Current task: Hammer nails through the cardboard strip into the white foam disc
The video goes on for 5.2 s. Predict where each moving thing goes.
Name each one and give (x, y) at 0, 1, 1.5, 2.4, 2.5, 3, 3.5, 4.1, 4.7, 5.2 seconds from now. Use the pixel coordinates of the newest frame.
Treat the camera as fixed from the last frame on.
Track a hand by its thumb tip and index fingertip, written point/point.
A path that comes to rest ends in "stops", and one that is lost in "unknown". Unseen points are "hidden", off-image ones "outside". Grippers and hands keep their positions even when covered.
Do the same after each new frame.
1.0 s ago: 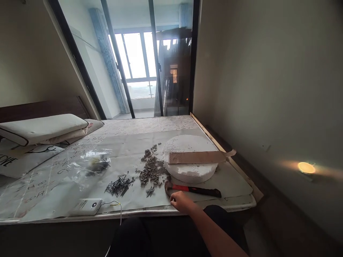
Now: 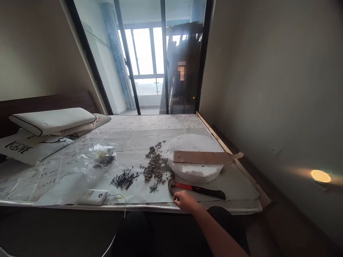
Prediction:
single dark nail: hidden hidden hidden hidden hidden hidden (153, 180) (153, 180) (153, 180) (166, 169)
right hand: (176, 202)/(174, 202) (177, 204)/(175, 205) (178, 205)/(176, 205) (183, 206)/(182, 208) (184, 205)/(183, 207) (184, 205)/(183, 206) (184, 203)/(183, 206) (159, 198)/(159, 196) (162, 192)/(161, 191) (198, 192)/(196, 189)

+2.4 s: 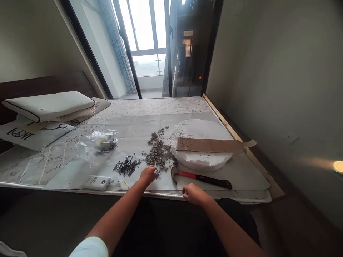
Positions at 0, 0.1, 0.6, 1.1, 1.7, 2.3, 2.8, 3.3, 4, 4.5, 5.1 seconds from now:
red and black claw hammer: (198, 177) (198, 177) (198, 177) (198, 177) (198, 177) (198, 177) (198, 177) (198, 179) (198, 181) (195, 170) (191, 153)
single dark nail: hidden hidden hidden (153, 168) (153, 167) (153, 168) (166, 159) (171, 145) (175, 143) stops
left hand: (156, 175)/(157, 173) (157, 176)/(156, 173) (154, 175)/(156, 175) (152, 171)/(154, 171) (152, 171)/(155, 171) (155, 170)/(156, 170) (165, 157)/(163, 155) (171, 143)/(170, 144) (176, 143)/(176, 144) (177, 144)/(178, 145) (177, 145)/(178, 146)
right hand: (184, 196)/(183, 197) (186, 195)/(184, 196) (185, 194)/(184, 196) (186, 193)/(184, 195) (159, 187)/(159, 185) (163, 180)/(161, 180) (201, 182)/(199, 178) unknown

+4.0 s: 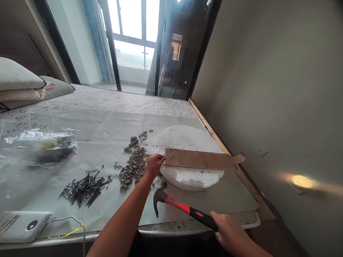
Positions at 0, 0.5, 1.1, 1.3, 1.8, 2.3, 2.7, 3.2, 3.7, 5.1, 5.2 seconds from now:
red and black claw hammer: (192, 212) (193, 200) (194, 180) (199, 172) (197, 176) (189, 182) (191, 186) (198, 174) (194, 180) (191, 182) (190, 184)
left hand: (166, 157)/(166, 159) (167, 159)/(168, 159) (167, 160)/(168, 161) (167, 160)/(168, 162) (167, 160)/(167, 163) (166, 160)/(167, 163) (167, 164)/(168, 166) (167, 161)/(167, 164) stops

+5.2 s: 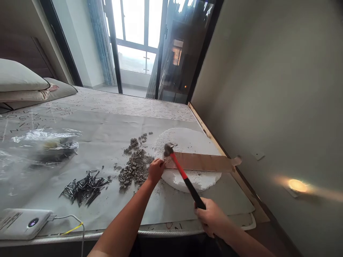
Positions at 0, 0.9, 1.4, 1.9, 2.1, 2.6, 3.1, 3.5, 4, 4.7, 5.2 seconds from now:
red and black claw hammer: (188, 183) (191, 179) (189, 180) (190, 179) (185, 186) (189, 186) (191, 182) (187, 187) (182, 208) (197, 199) (198, 188)
single dark nail: hidden hidden hidden hidden hidden hidden hidden hidden hidden (149, 176) (167, 158)
left hand: (165, 162)/(165, 165) (165, 162)/(165, 165) (164, 163)/(165, 166) (160, 163)/(161, 162) (159, 164)/(160, 163) (158, 164)/(160, 164) (159, 164)/(161, 163) (152, 162)/(154, 160) (135, 193)/(132, 196) (152, 174)/(148, 174) (170, 158)/(168, 163)
right hand: (195, 208)/(197, 207) (199, 211)/(196, 205) (200, 215)/(197, 208) (197, 213)/(195, 207) (196, 218)/(195, 212) (198, 219)/(196, 213) (198, 216)/(198, 210) (193, 222)/(192, 215) (191, 247)/(189, 240) (202, 238)/(199, 230) (201, 222)/(199, 217)

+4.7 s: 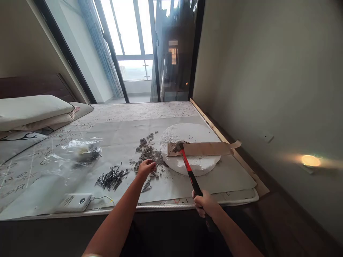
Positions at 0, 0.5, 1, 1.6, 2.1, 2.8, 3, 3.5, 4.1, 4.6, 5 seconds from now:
red and black claw hammer: (191, 175) (193, 168) (192, 170) (191, 167) (188, 159) (186, 162) (184, 169) (185, 169) (185, 171) (182, 169) (184, 171)
single dark nail: (155, 164) (168, 149) (169, 150) (171, 151) (171, 152) (170, 152) (169, 152) hidden hidden hidden hidden
left hand: (156, 162)/(154, 163) (170, 148)/(169, 153) (171, 149)/(170, 154) (171, 151)/(172, 153) (171, 152)/(172, 154) (171, 152)/(172, 155) (169, 154)/(170, 152) (158, 152)/(160, 150) (144, 175)/(144, 176) (146, 178)/(146, 178) (147, 186)/(145, 186)
right hand: (195, 200)/(193, 196) (195, 191)/(195, 189) (195, 193)/(194, 191) (195, 189)/(195, 188) (191, 183)/(192, 181) (189, 187)/(190, 184) (190, 190)/(191, 187) (189, 190)/(190, 188) (188, 195)/(187, 191) (185, 192)/(184, 189) (188, 194)/(187, 191)

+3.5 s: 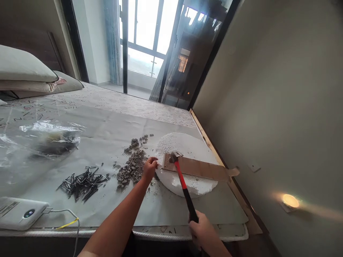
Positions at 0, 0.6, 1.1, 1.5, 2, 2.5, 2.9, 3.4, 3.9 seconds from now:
red and black claw hammer: (186, 193) (186, 197) (184, 194) (185, 197) (191, 198) (195, 193) (193, 193) (193, 190) (195, 184)
single dark nail: hidden hidden hidden hidden (137, 183) (169, 161) (169, 163) stops
left hand: (155, 162)/(157, 161) (130, 187)/(130, 189) (131, 191)/(131, 191) (131, 202)/(128, 202) (137, 187)/(139, 184) (171, 161)/(169, 165) (171, 162)/(170, 165) (171, 163)/(171, 166) (170, 164)/(169, 168)
right hand: (188, 225)/(189, 221) (187, 232)/(186, 226) (185, 228)/(184, 222) (187, 231)/(185, 225) (192, 231)/(191, 224) (197, 225)/(195, 219) (196, 226)/(194, 221) (195, 222)/(195, 220) (193, 218)/(194, 216)

